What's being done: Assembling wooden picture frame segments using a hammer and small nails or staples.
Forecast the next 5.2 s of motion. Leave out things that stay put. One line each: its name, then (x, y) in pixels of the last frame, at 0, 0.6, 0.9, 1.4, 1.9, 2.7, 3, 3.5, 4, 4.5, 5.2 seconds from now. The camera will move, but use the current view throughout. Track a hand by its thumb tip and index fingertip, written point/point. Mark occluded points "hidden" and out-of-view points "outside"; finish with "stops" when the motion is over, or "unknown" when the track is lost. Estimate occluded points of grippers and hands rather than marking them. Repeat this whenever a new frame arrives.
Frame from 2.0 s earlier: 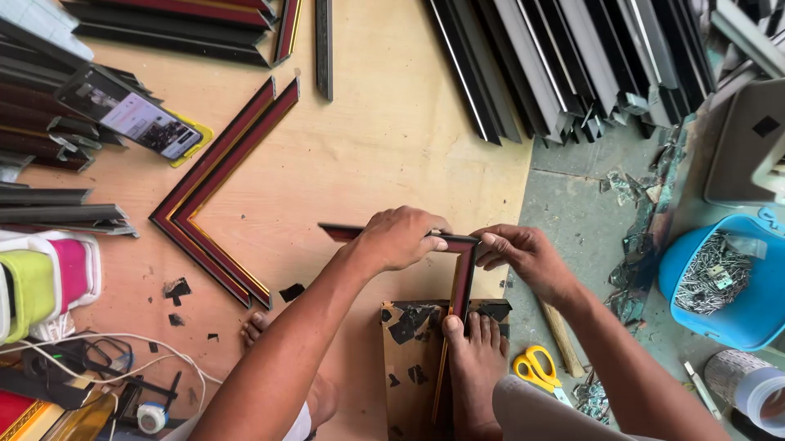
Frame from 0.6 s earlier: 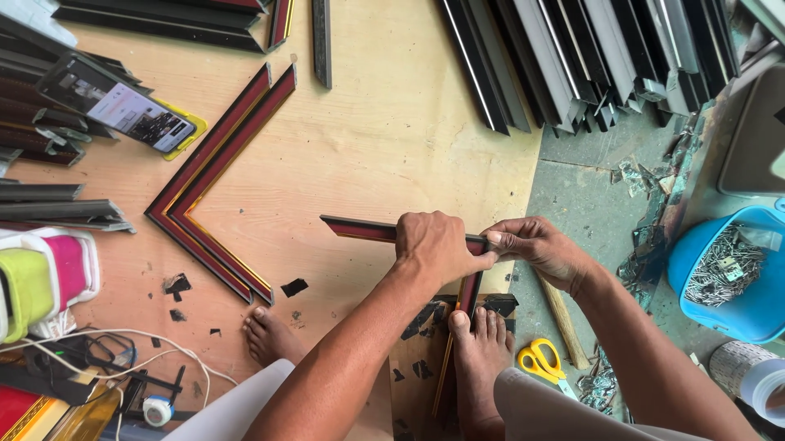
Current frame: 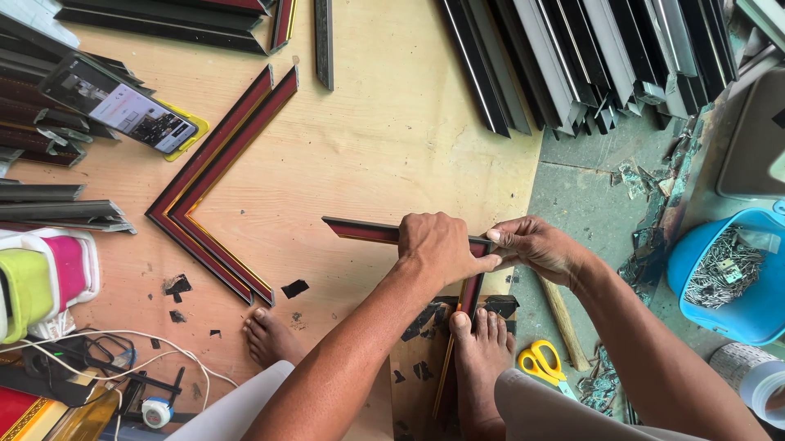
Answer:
small steel nail: hidden hidden hidden hidden hidden (530, 222) (497, 227) (479, 240) stops
left hand: (499, 266)/(446, 255) (494, 252)/(448, 254) (491, 248)/(450, 251) (492, 247)/(447, 255) (486, 242)/(446, 242) (493, 251)/(450, 257) (495, 256)/(450, 260) (499, 268)/(454, 263) (498, 265)/(453, 264) (493, 268)/(449, 270) (489, 255)/(451, 265)
right hand: (493, 235)/(482, 244) (454, 318)/(476, 306) (455, 326)/(464, 309) (454, 322)/(473, 306) (463, 330)/(460, 306) (505, 271)/(507, 256) (507, 216)/(502, 222) (481, 230)/(482, 235) (480, 231)/(483, 234) (483, 254)/(458, 209) (547, 254)/(560, 238)

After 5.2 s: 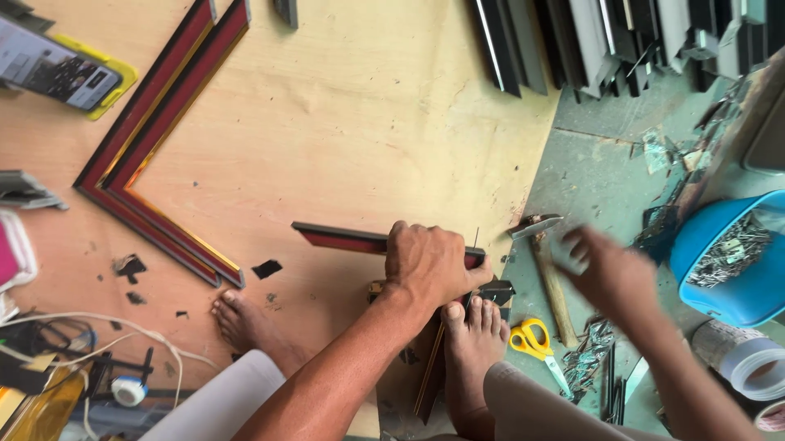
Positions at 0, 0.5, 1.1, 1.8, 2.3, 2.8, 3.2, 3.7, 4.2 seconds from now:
hammer with wooden handle: (549, 277) (589, 193) (568, 177) (542, 215) stops
short red and gold frame strip: (386, 245) (384, 246) (383, 265) (391, 251) (394, 247) (386, 251) stops
small steel nail: (476, 238) (476, 238) (476, 238) (476, 238) (482, 219) (488, 201) (469, 233) (472, 250) (467, 247)
left hand: (487, 261)/(442, 269) (485, 261)/(438, 270) (488, 275)/(433, 286) (482, 277)/(440, 279) (481, 270)/(439, 286) (478, 269)/(439, 273) (491, 276)/(441, 270) (489, 278)/(443, 275) (491, 282)/(441, 269)
right hand: (553, 255)/(570, 236) (605, 238)/(596, 238) (618, 221)/(599, 191) (396, 150)/(381, 130) (331, 128)/(337, 123) (503, 210)/(494, 196) (482, 224)/(484, 228) (474, 246)/(476, 249) (468, 247)/(472, 247)

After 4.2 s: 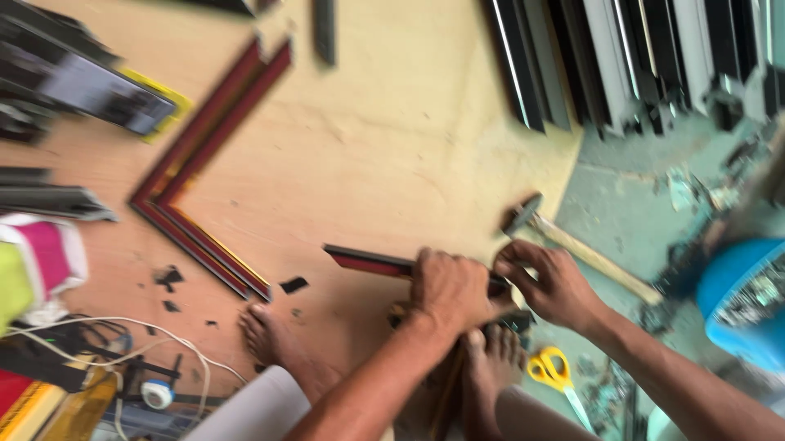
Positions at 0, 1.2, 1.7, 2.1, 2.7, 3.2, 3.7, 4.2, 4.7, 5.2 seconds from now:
hammer with wooden handle: (579, 249) (576, 243) (657, 142) (713, 99) (564, 259) (604, 248) (602, 309) stops
left hand: (520, 305)/(470, 289) (514, 286)/(473, 292) (513, 281)/(465, 293) (523, 284)/(484, 284) (519, 294)/(483, 290) (519, 288)/(480, 281) (504, 295)/(492, 280) (499, 300)/(496, 280) (498, 302)/(495, 281) (496, 309)/(474, 301)
right hand: (498, 268)/(502, 269) (590, 276)/(597, 253) (644, 257)/(621, 231) (609, 264)/(610, 240) (655, 287)/(626, 255) (620, 286)/(619, 270) (763, 307)/(770, 308) outside (764, 312)/(756, 309) (633, 273)/(633, 249)

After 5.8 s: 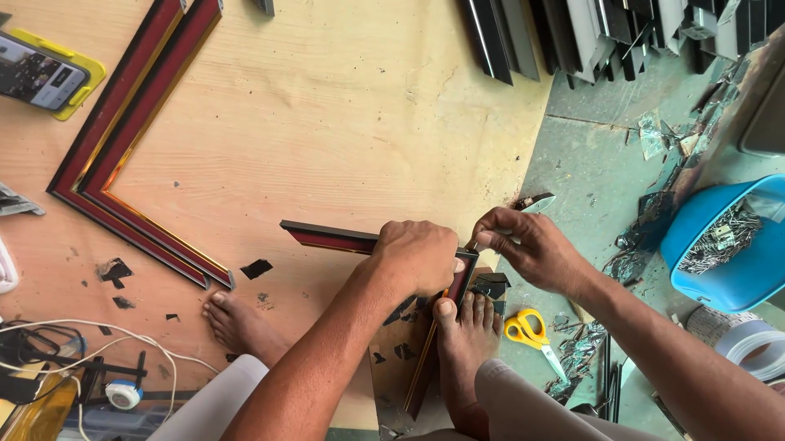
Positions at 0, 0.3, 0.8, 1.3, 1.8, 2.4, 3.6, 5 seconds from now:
hammer with wooden handle: (540, 211) (540, 211) (540, 211) (546, 238) (647, 118) (542, 214) (461, 249) (498, 215)
short red and gold frame strip: (374, 244) (377, 243) (380, 240) (374, 236) (376, 237) (366, 246) (227, 260) (26, 301)
long red and gold frame strip: (437, 333) (437, 333) (437, 333) (437, 333) (437, 333) hidden (380, 299) (147, 125)
left hand: (461, 272)/(436, 264) (462, 271)/(439, 261) (471, 296)/(439, 257) (484, 262)/(432, 255) (478, 249)/(438, 261) (472, 251)/(441, 248) (331, 227)/(335, 215) (114, 193)/(25, 201)
right hand: (480, 239)/(478, 239) (476, 239)/(477, 238) (479, 242)/(480, 240) (558, 275)/(573, 251) (599, 248)/(579, 217) (587, 249)/(567, 214) (460, 280)/(474, 240) (418, 271)/(427, 233)

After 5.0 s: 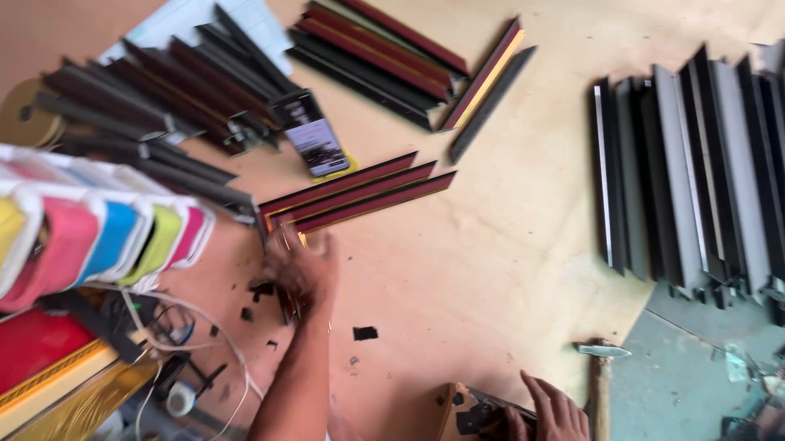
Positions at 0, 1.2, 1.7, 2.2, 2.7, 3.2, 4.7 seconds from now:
short red and gold frame strip: (300, 272) (356, 269) stops
long red and gold frame strip: (374, 202) (431, 195) stops
long red and gold frame strip with black back: (492, 104) (393, 51) (417, 45) (541, 111) outside (587, 412) outside
short red and gold frame strip: (374, 59) (374, 59) (374, 59) (467, 108) (614, 246) (630, 141) (506, 345)
left hand: (338, 232)/(297, 214) (419, 106)/(387, 119) (444, 78)/(408, 105) (519, 156)/(510, 178) (614, 286)/(629, 326) (784, 89)/(764, 89) (583, 402)/(576, 382)

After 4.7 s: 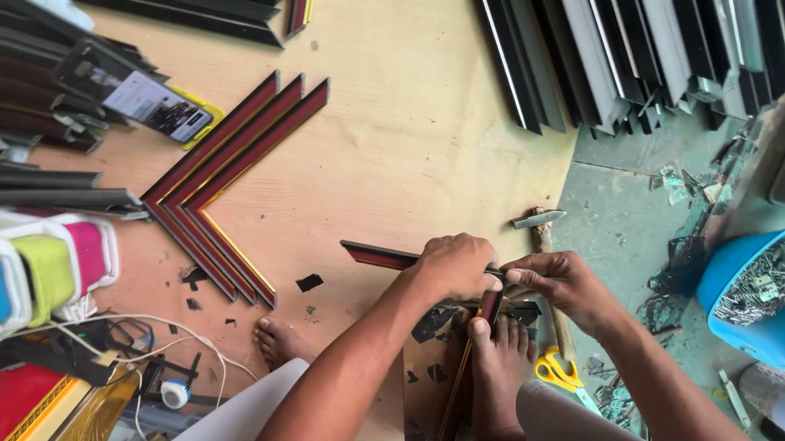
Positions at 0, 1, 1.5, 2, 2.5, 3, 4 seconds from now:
long red and gold frame strip with black back: (472, 349) (462, 361) (460, 357) (466, 360) stops
left hand: (497, 290)/(490, 271) (501, 291)/(461, 275) (504, 290)/(460, 282) (509, 282)/(471, 275) (512, 283)/(468, 280) (515, 286)/(469, 280) (515, 291)/(474, 283)
right hand: (512, 273)/(501, 272) (501, 269)/(490, 274) (511, 267)/(499, 274) (483, 332)/(483, 314) (485, 335)/(483, 314) (486, 340)/(484, 317) (512, 258)/(504, 261)

